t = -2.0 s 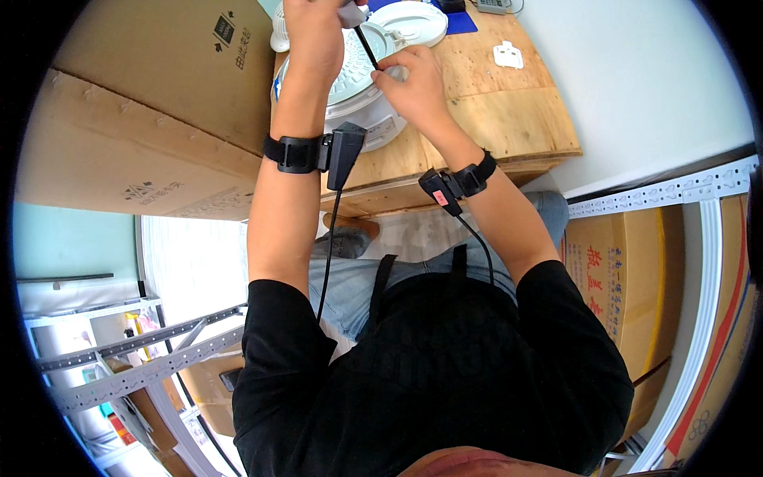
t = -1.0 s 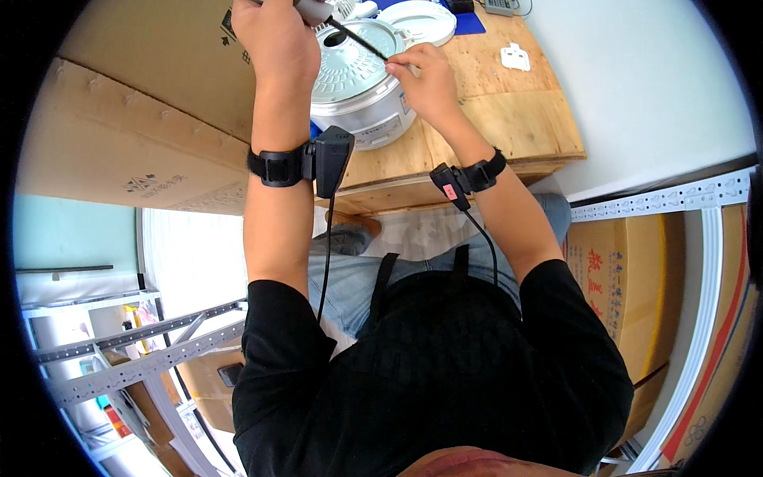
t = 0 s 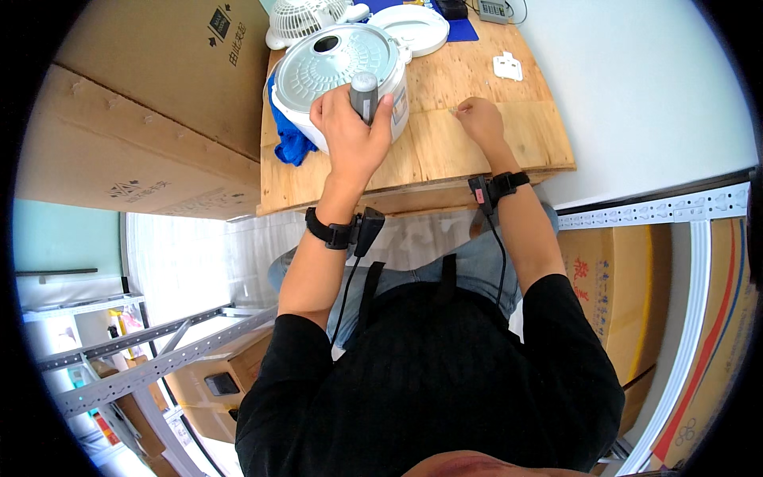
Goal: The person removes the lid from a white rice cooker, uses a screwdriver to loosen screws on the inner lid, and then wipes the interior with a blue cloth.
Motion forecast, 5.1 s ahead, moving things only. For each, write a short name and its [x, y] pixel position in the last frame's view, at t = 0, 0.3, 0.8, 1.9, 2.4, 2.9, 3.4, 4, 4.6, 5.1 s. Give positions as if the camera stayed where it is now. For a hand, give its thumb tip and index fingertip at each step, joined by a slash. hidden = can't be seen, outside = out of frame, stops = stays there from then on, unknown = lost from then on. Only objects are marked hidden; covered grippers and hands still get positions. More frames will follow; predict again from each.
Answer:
gray-handled screwdriver: [366, 105] [365, 107] [336, 100] [274, 88] [325, 39] [340, 39] [341, 37] [369, 33] [384, 42] [382, 35]
round metal inner lid: [337, 64] [335, 65] [336, 57] [354, 72] [361, 75] stops
white rice cooker: [340, 88] [340, 87] [344, 80] [356, 98] stops
left hand: [389, 100]/[368, 83] [389, 102]/[374, 82] [365, 96]/[349, 82] [214, 61]/[245, 47] [252, 5]/outside outside outside outside outside outside
right hand: [456, 112]/[461, 110] [411, 43]/[413, 34] [399, 47]/[405, 37] [389, 123]/[407, 101] [390, 124]/[405, 103] [390, 123]/[405, 102] [391, 123]/[405, 103] [393, 122]/[406, 101] [381, 94]/[392, 85] [387, 92]/[388, 86]

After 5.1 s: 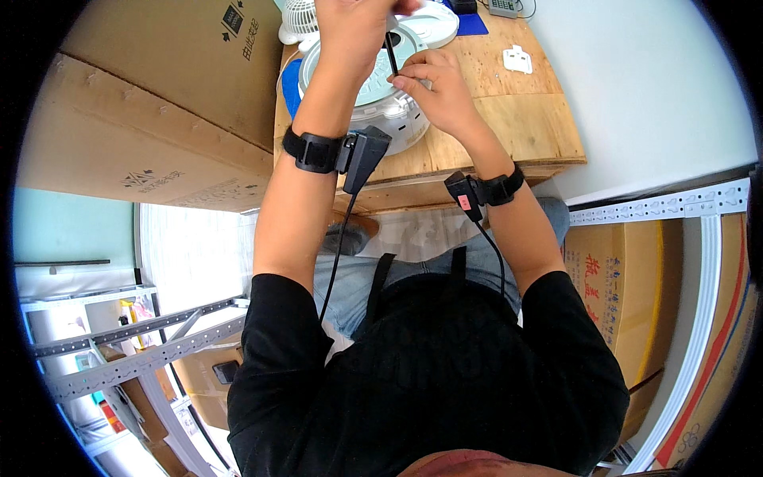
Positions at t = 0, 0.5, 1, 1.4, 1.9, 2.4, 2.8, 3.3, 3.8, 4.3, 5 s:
gray-handled screwdriver: [387, 26] [387, 25] [384, 24] [384, 20] [394, 21] [389, 18] [360, 23] [366, 23] [373, 28] [371, 18] [363, 18]
left hand: outside outside outside outside outside outside outside outside outside [392, 10]/outside [385, 13]/outside

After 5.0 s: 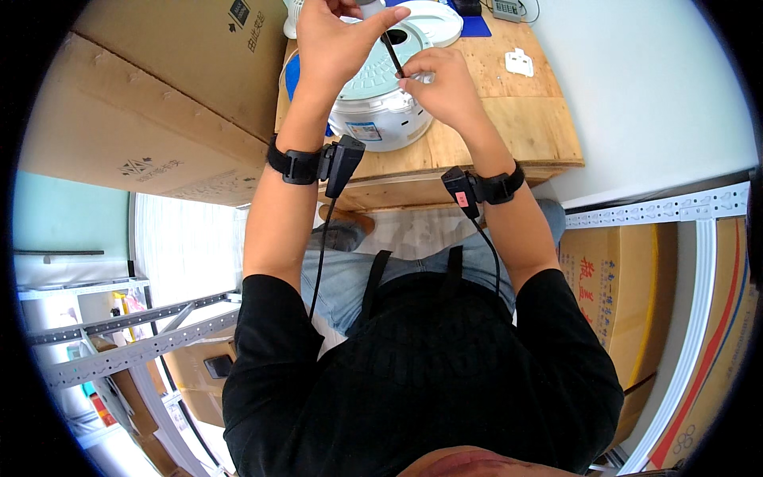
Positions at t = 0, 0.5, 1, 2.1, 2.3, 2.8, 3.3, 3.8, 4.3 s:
gray-handled screwdriver: [374, 13] [337, 18] [342, 85] [337, 95] [358, 93] [439, 134] [414, 42] [436, 35] [431, 30]
round metal inner lid: [373, 62] [373, 62] [373, 62] [373, 62] [373, 62] [373, 62] [373, 62] [374, 59] [360, 43]
left hand: [396, 9]/outside outside [357, 64]/[343, 60] [356, 79]/[341, 71] [391, 98]/[370, 77] [431, 132]/[446, 113] [352, 66]/[348, 33] [338, 86]/[313, 69] [336, 83]/[311, 54]
right hand: [402, 82]/[403, 75] [420, 61]/[417, 53] [483, 105]/[484, 102] [486, 97]/[489, 92] [470, 96]/[469, 78] [488, 191]/[455, 97] [433, 83]/[421, 57] [422, 54]/[433, 56] [418, 40]/[428, 29]

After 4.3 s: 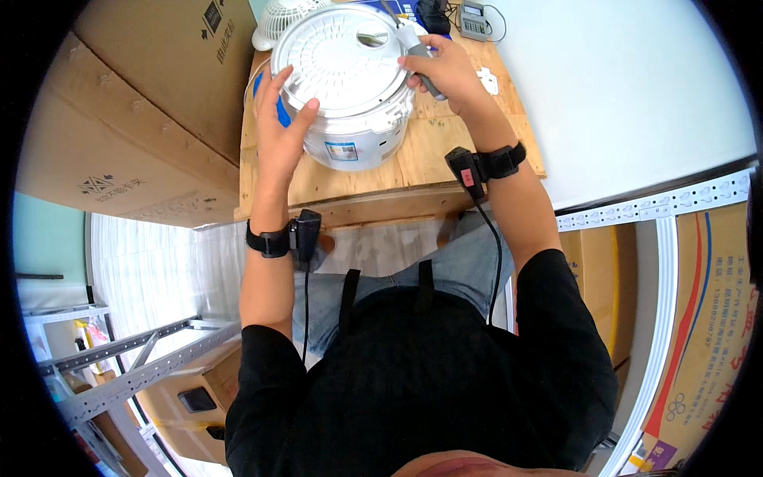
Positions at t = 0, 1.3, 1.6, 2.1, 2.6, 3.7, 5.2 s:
gray-handled screwdriver: [414, 50] [500, 89] [505, 90] [464, 124] [455, 112] stops
round metal inner lid: [340, 60] [463, 76] stops
blue cloth: [272, 100] [272, 100] [272, 100] [272, 100] [272, 100] [240, 100] [417, 98]
left hand: [316, 100]/[291, 67] [445, 169]/[451, 141] [350, 130]/[342, 105] [349, 136]/[338, 118] [354, 134]/[342, 115] [251, 114]/[227, 104] [359, 112]/[367, 109]
right hand: [400, 60]/[408, 49] [487, 94]/[488, 93] [495, 94]/[496, 98] [466, 136]/[473, 124] [462, 112]/[465, 99] [367, 94]/[367, 92] [421, 125]/[409, 90]

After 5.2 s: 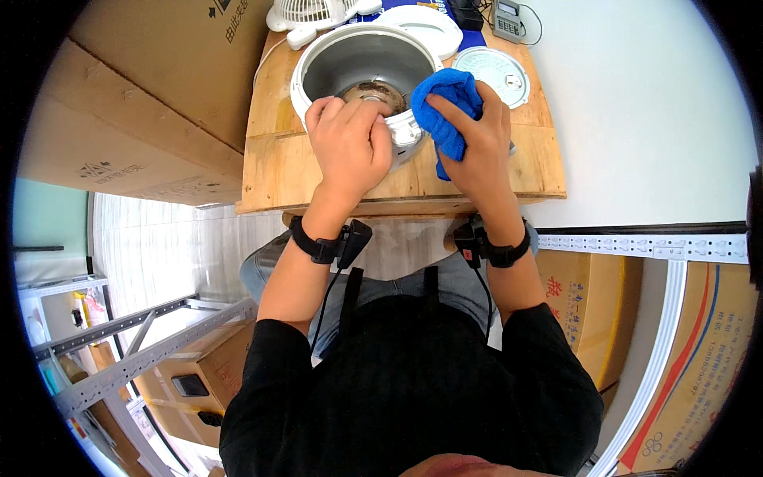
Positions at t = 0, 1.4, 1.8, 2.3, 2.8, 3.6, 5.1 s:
blue cloth: [447, 110] [431, 128] [430, 153] [437, 146] [433, 151] [441, 138] [443, 112]
left hand: [377, 115]/[387, 112] [342, 127]/[343, 131] [339, 132]/[339, 135] [338, 140]/[338, 140] [339, 135]/[334, 141] [380, 113]/[386, 103] [369, 132]/[387, 97]
right hand: [445, 134]/[436, 96] [426, 151]/[416, 111] [417, 177]/[411, 144] [418, 169]/[413, 147] [416, 176]/[413, 148] [433, 159]/[431, 119] [441, 140]/[425, 102]

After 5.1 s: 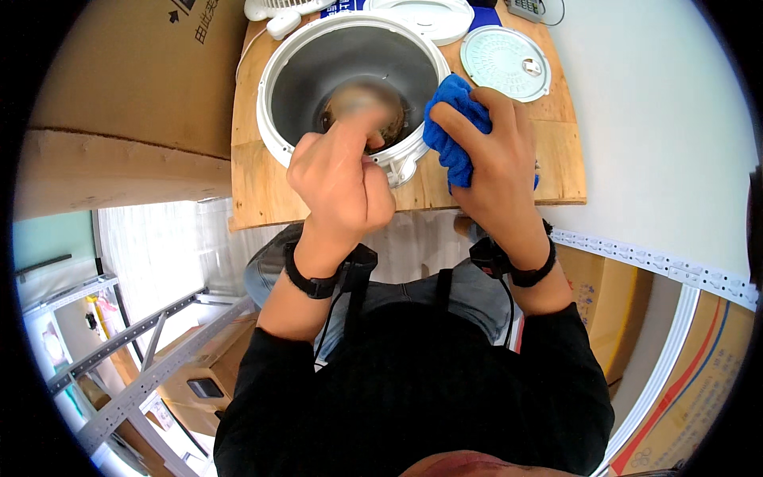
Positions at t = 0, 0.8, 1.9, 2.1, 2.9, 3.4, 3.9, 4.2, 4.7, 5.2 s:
blue cloth: [454, 128] [435, 146] [431, 154] [472, 121] [471, 76] [472, 83] [472, 74] [479, 97] [473, 91] [470, 104]
left hand: [361, 159]/[381, 114] [367, 149]/[389, 109] [367, 147]/[386, 123] [366, 146]/[385, 126] [365, 146]/[382, 130] [369, 144]/[380, 120] stops
right hand: [451, 157]/[431, 116] [429, 169]/[402, 145] [430, 182]/[406, 150] [469, 132]/[458, 92] [464, 73]/[435, 45] [472, 84]/[442, 51] [474, 78]/[445, 51] [482, 108]/[452, 84] [478, 103]/[448, 88] [473, 115]/[447, 87]

